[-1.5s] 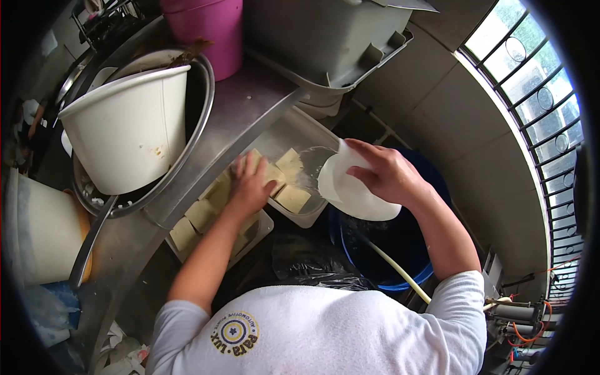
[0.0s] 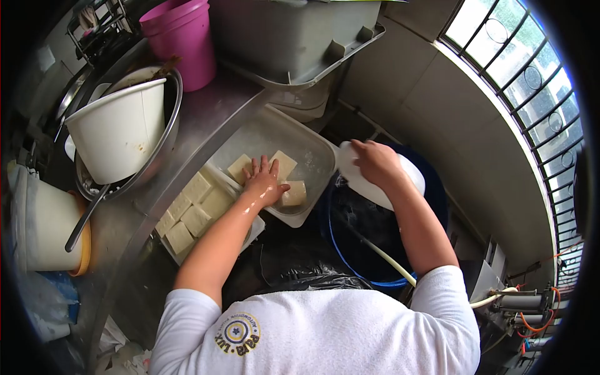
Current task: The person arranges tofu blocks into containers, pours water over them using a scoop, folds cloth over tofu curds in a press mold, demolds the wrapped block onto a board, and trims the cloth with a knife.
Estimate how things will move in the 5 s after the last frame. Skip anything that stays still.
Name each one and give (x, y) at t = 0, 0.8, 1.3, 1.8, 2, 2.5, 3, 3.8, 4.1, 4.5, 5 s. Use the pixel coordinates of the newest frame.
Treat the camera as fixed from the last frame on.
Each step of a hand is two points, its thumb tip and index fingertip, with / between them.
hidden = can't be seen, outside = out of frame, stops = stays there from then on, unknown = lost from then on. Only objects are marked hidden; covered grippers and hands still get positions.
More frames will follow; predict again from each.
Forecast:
white plastic tub full of tofu blocks: (202, 217) (210, 225) (197, 224) (187, 215) stops
white plastic tub with four tofu blocks: (274, 167) (274, 169) (268, 175) (259, 178) (258, 177) (256, 175) (256, 176) (201, 256) (162, 311) (143, 325) (155, 301)
white plastic jug scoop: (380, 176) (391, 205) stops
left hand: (286, 185)/(275, 160) (173, 251)/(170, 255) (155, 239)/(156, 240) (141, 224)/(138, 220) (140, 218)/(138, 215) (160, 245)/(176, 249) (235, 201)/(234, 202) (184, 276)/(187, 274) (158, 329)/(159, 324) (144, 342)/(148, 341) (138, 320)/(144, 321)
right hand: (357, 161)/(356, 145) (323, 146)/(317, 135) (315, 156)/(312, 143) (305, 165)/(306, 151) (301, 160)/(302, 147) (300, 155)/(303, 148) (299, 161)/(305, 162) (254, 198)/(261, 196) (191, 257)/(201, 253) (161, 289)/(169, 286) (194, 204)/(195, 201)

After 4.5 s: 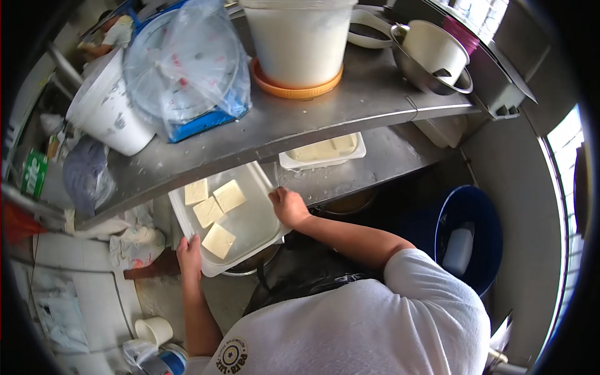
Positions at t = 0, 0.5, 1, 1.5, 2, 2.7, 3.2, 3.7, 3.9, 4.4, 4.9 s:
white plastic tub full of tofu blocks: (322, 151) (322, 151) (322, 151) (322, 151) (322, 151) (327, 153) (330, 172) (338, 187) (343, 187) (391, 155) (429, 136)
white plastic tub with four tofu blocks: (228, 214) (234, 206) (273, 188) (289, 179) stops
white lidded plastic container: (442, 130) (442, 130) (432, 132) (410, 140) (397, 161) (398, 162) (402, 169) stops
left hand: (195, 235)/(197, 237) (194, 214)/(195, 219) (236, 210)/(224, 204) (350, 190)/(343, 186) (349, 176)/(344, 183) (318, 162)/(321, 165) (333, 186)/(331, 196) (285, 149)/(283, 152) (288, 141)/(289, 145) (314, 89)/(319, 94) (360, 81)/(347, 90)
right hand: (271, 194)/(276, 197) (367, 143)/(367, 142) (448, 137)/(446, 141) (421, 161)/(419, 165) (407, 140)/(411, 133) (389, 135)/(390, 130) (358, 151)/(362, 148) (367, 164)/(371, 164) (371, 165)/(376, 167) (426, 156)/(426, 162) (446, 153)/(446, 154)

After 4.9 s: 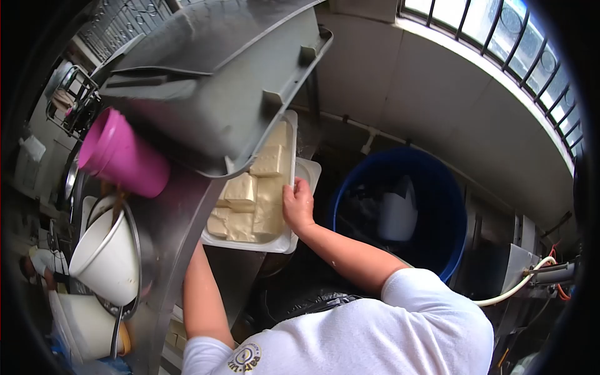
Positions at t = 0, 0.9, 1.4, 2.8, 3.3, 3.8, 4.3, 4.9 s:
white plastic tub full of tofu blocks: (251, 192) (271, 140) (258, 123) stops
white plastic tub with four tofu blocks: (173, 342) (173, 342) (173, 342) (217, 255) (211, 197) stops
white plastic jug scoop: (397, 212) (397, 212) (383, 214) (342, 353) outside outside hidden outside
left hand: (158, 217)/(168, 214) (221, 171)/(237, 169) (227, 163)/(245, 169) (190, 283)/(190, 285) (250, 349)/(226, 327) (236, 354)/(223, 341) outside/(281, 374) outside
right hand: (286, 184)/(290, 180) (412, 187)/(421, 188) (386, 194)/(392, 192) (390, 347)/(393, 348) outside outside unknown

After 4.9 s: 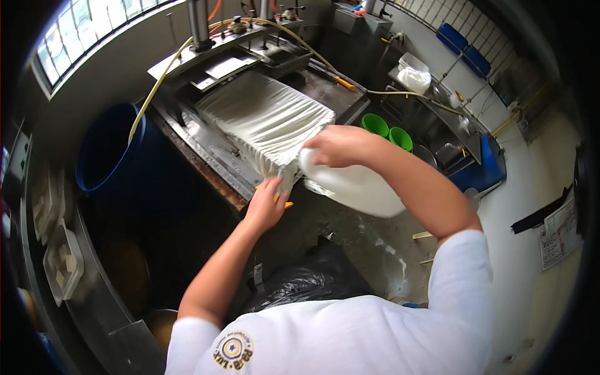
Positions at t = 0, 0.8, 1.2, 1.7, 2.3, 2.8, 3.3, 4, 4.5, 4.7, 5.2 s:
white plastic jug scoop: (354, 183) (394, 181) (371, 89) (245, 96) stops
large knife with yellow handle: (255, 183) (255, 183) (255, 183) (255, 183) (255, 183) (255, 183) (252, 173) (285, 174) (328, 96) (321, 98) (323, 95)
white cloth: (267, 122) (278, 118) (275, 117) (279, 115) (292, 102) (300, 99) (296, 110) (293, 115) (296, 107) stops
left hand: (287, 193)/(281, 178) (297, 144)/(271, 132) (297, 144)/(270, 130) (299, 133)/(280, 129) (326, 115)/(322, 120) (320, 109)/(312, 109) (265, 187)/(254, 200) (313, 191)/(308, 194) (340, 124)/(330, 122) (335, 127)/(327, 128) (333, 125)/(326, 125)
right hand: (322, 164)/(309, 148) (405, 188)/(406, 185) (391, 97)/(390, 91) (344, 101)/(341, 104) (342, 83)/(341, 75) (348, 87)/(344, 80) (319, 102)/(315, 99) (308, 90)/(307, 93) (317, 85)/(312, 81) stops

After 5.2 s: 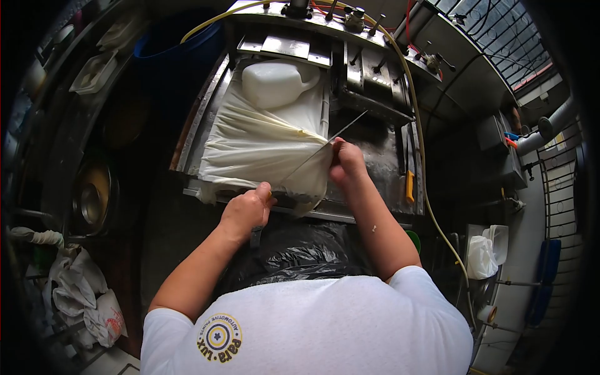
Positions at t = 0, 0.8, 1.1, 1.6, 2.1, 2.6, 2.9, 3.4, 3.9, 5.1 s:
large knife with yellow handle: (307, 159) (201, 147) (186, 162) (210, 113) stops
left hand: (271, 200)/(263, 192) (206, 176)/(194, 172) (180, 191)/(174, 190) (215, 143)/(208, 135) (266, 178)/(255, 182) (268, 176)/(256, 181) (270, 166)/(254, 178) (252, 158)/(246, 169) (250, 152)/(246, 163) (248, 152)/(244, 164)
right hand: (330, 146)/(333, 136) (346, 143)/(354, 134) (310, 195)/(312, 174) (298, 199)/(296, 186) (281, 139)/(284, 137) (284, 123)/(283, 122) (289, 138)/(286, 136) (371, 82)/(366, 77) (444, 61)/(444, 62) (382, 104)/(383, 98)

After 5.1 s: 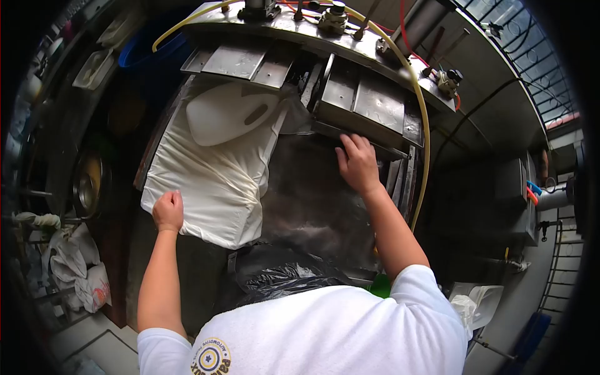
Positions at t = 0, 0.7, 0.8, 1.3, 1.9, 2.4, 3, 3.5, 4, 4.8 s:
white plastic jug scoop: (230, 113) (230, 113) (230, 113) (230, 113) (236, 111) (231, 112) (126, 116) (80, 76) (165, 47) (142, 44)
rectangular metal mold with pressed tofu: (364, 117) (350, 156) (344, 171) (337, 196) (327, 178) (327, 178) (327, 178) (327, 178) hidden hidden
left hand: (177, 191)/(176, 201) (174, 191)/(173, 200) (173, 191)/(173, 198) (155, 266)/(152, 262) (107, 260)/(101, 253) (87, 215)/(88, 217) (85, 170)/(86, 166) (79, 140)/(76, 134) (91, 112)/(80, 117) (86, 122)/(81, 120)
right hand: (339, 146)/(343, 137) (324, 215)/(325, 212) (313, 238)/(315, 236) (286, 266)/(296, 265) (262, 114)/(264, 113) (259, 109)/(257, 109) (146, 96)/(148, 94) (86, 73)/(92, 68) (162, 60)/(166, 55) (147, 33)/(152, 34)

